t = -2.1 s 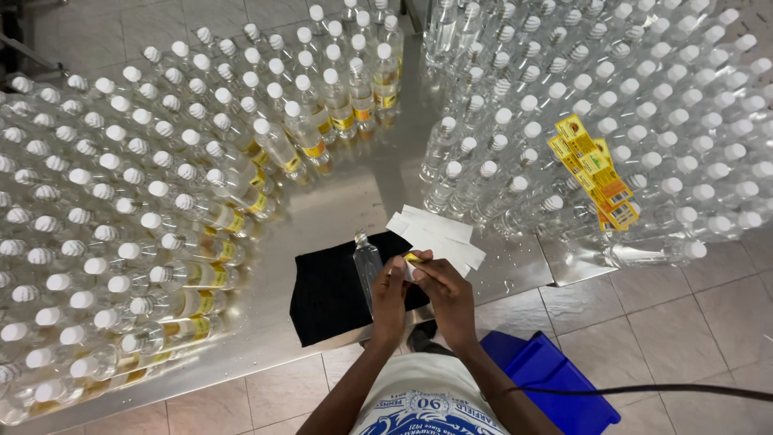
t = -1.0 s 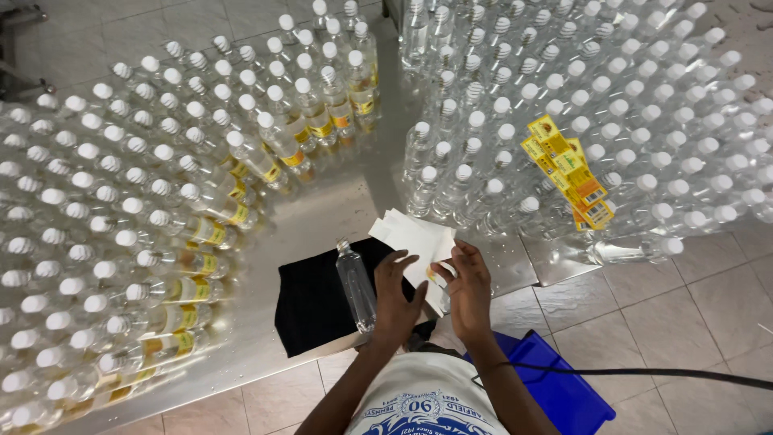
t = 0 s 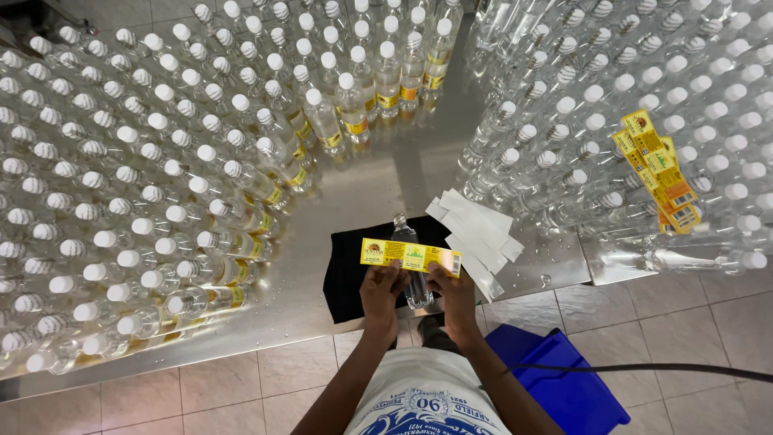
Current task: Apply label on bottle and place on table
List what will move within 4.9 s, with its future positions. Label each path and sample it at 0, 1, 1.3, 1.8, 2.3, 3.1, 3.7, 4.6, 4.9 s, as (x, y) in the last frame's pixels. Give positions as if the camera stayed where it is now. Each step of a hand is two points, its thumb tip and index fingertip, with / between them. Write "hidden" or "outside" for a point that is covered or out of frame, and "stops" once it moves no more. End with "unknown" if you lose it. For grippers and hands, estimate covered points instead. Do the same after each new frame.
clear plastic bottle with white cap: (411, 256) (411, 256) (411, 256) (410, 256) (405, 235) (337, 266) (290, 209) (253, 187) (253, 187)
yellow bottle label: (411, 256) (416, 280) (416, 280) (417, 279) (426, 263) (364, 278) (298, 218) (266, 194) (266, 194)
left hand: (396, 261)/(393, 266) (404, 290)/(400, 298) (403, 290)/(401, 298) (406, 292)/(400, 296) (422, 281)/(392, 258) (388, 286)/(364, 251) (314, 222)/(285, 203) (338, 180)/(320, 169) (404, 216)/(392, 204)
right hand: (431, 265)/(429, 266) (433, 277)/(436, 280) (434, 278)/(435, 280) (416, 290)/(435, 274) (414, 284)/(441, 255) (364, 295)/(368, 252) (441, 278)/(449, 252) (662, 215)/(668, 205) (669, 179)/(677, 181)

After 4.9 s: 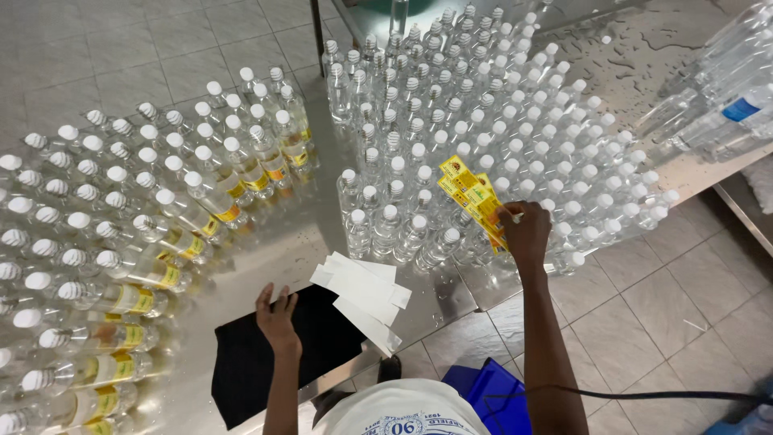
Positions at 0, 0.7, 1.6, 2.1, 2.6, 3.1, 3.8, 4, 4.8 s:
clear plastic bottle with white cap: (440, 249) (440, 249) (297, 333) (281, 330) stops
yellow bottle label: (476, 196) (365, 291) (259, 374) (247, 380) (290, 362) (321, 359) (342, 303) (329, 316) (310, 339)
left hand: (279, 294)/(268, 284) (364, 288)/(358, 283) (221, 344)/(275, 318) (218, 354)/(275, 364) (253, 338)/(268, 329) (289, 331)/(295, 316) (326, 344)/(317, 321) (305, 330)/(296, 319) (290, 332)/(296, 320)
right hand: (494, 209)/(501, 209) (445, 273)/(459, 255) (281, 338)/(310, 323) (283, 319)/(276, 306) (280, 332)/(283, 306) (298, 343)/(298, 313) (375, 281)/(392, 253) (345, 300)/(360, 272) (296, 353)/(299, 320)

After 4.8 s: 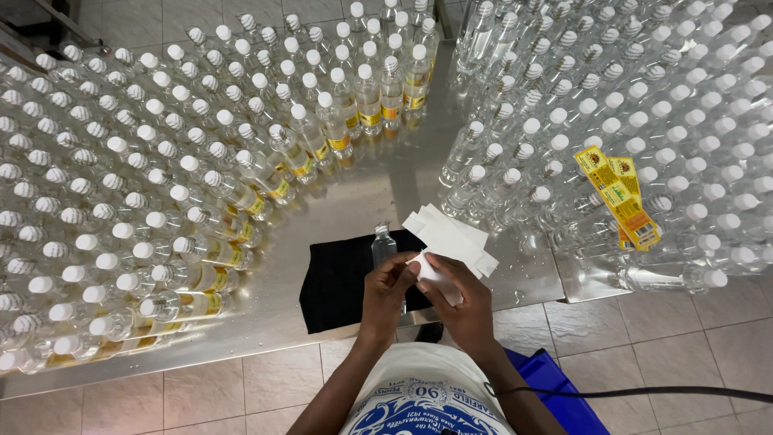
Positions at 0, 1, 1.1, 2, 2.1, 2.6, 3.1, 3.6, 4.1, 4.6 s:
yellow bottle label: (435, 275) (425, 295) (426, 288) (438, 285) (439, 283) (413, 272) (432, 268) (467, 287) (576, 274) (487, 268)
white label backing strip: hidden hidden hidden hidden hidden hidden hidden (450, 260) (450, 243) (461, 234)
left hand: (420, 263)/(422, 254) (429, 275)/(434, 269) (427, 276)/(432, 270) (436, 267)/(445, 262) (434, 268)/(443, 262) (405, 252)/(405, 236) (419, 264)/(431, 251) (441, 251)/(451, 249) (419, 229)/(417, 224) (478, 276)/(479, 259)
right hand: (420, 284)/(429, 255) (436, 275)/(433, 267) (439, 278)/(432, 267) (450, 273)/(448, 267) (456, 271)/(455, 267) (464, 268)/(458, 259) (455, 268)/(450, 259) (469, 266)/(465, 255) (616, 283)/(611, 278) (517, 272)/(512, 271)

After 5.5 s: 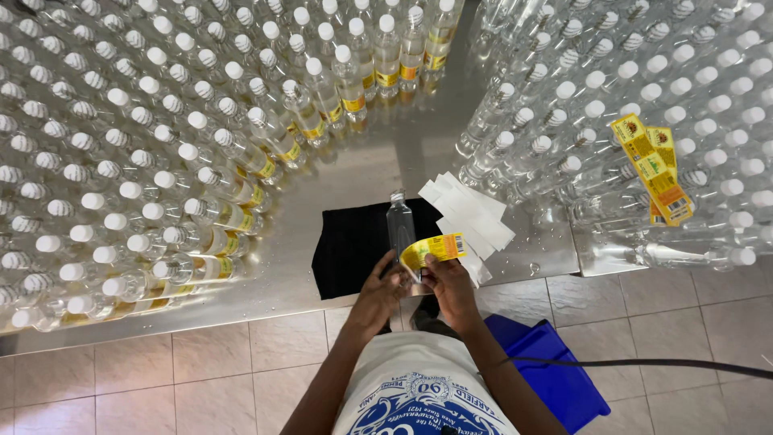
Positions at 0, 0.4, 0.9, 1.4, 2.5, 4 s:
clear plastic bottle with white cap: (402, 232) (402, 232) (402, 232) (402, 232) (402, 232) (324, 255)
yellow bottle label: (431, 250) (421, 257) (405, 259) (407, 260) (404, 258) (356, 263)
left hand: (400, 277)/(395, 253) (388, 270)/(400, 269) (395, 264)/(390, 276) (400, 262)/(393, 275) (400, 263)/(394, 272) (360, 278)/(341, 246)
right hand: (427, 255)/(427, 257) (421, 264)/(419, 263) (414, 262)/(414, 273) (413, 256)/(416, 274) (413, 259)/(429, 256) (344, 288)/(348, 234)

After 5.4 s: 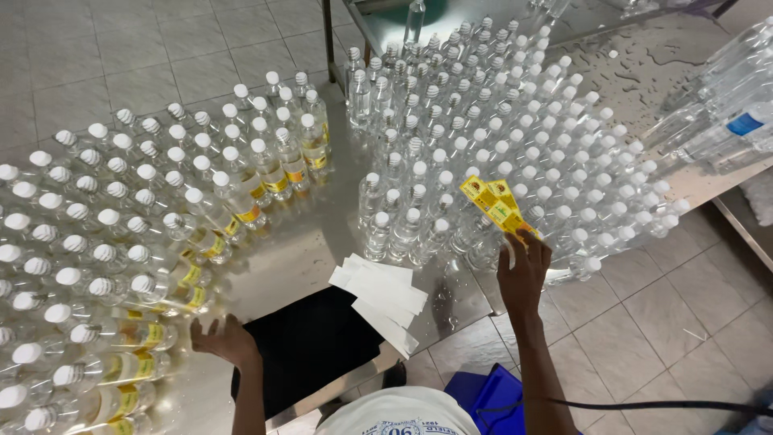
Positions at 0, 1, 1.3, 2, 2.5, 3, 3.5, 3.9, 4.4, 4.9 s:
clear plastic bottle with white cap: (378, 238) (378, 238) (378, 238) (336, 276) (305, 328) (305, 340) stops
yellow bottle label: (499, 211) (395, 291) (323, 324) (275, 350) (289, 364) (313, 356) (339, 328) (353, 318) (373, 322) (322, 330)
left hand: (228, 319)/(194, 319) (404, 302)/(397, 289) (319, 322)/(315, 311) (250, 357)/(258, 344) (264, 365)/(268, 358) (279, 352)/(281, 354) (312, 330)/(318, 320) (333, 315)/(342, 310) (352, 313)/(353, 306) (303, 307)/(301, 294)
right hand: (505, 246)/(509, 232) (421, 295)/(418, 291) (376, 269)/(396, 241) (327, 290)/(352, 274) (301, 351)/(326, 344) (293, 333)/(293, 318) (322, 342)/(318, 312) (346, 331)/(335, 302) (371, 300)/(363, 293) (388, 297)/(379, 296)

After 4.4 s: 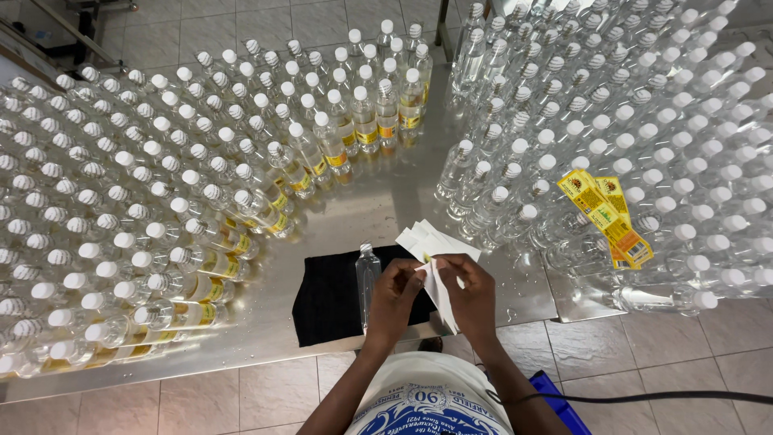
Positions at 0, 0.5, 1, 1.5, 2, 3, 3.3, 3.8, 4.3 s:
yellow bottle label: (436, 288) (386, 280) (402, 290) (419, 302) (445, 303) (450, 267) (403, 264) (387, 284) (365, 284)
white label backing strip: hidden hidden hidden hidden (430, 277) (434, 248) hidden hidden hidden
left hand: (420, 272)/(421, 266) (375, 253)/(375, 241) (401, 272)/(399, 255) (405, 281)/(410, 263) (421, 262)/(427, 259) (450, 284)/(438, 268) (408, 280)/(397, 261) (395, 303)/(387, 267) (343, 273)/(344, 259)
right hand: (440, 265)/(434, 257) (457, 267)/(448, 264) (423, 282)/(414, 279) (425, 279)/(415, 277) (453, 275)/(445, 269) (464, 264)/(458, 260) (412, 263)/(408, 256) (396, 268)/(394, 262) (391, 303)/(406, 285)

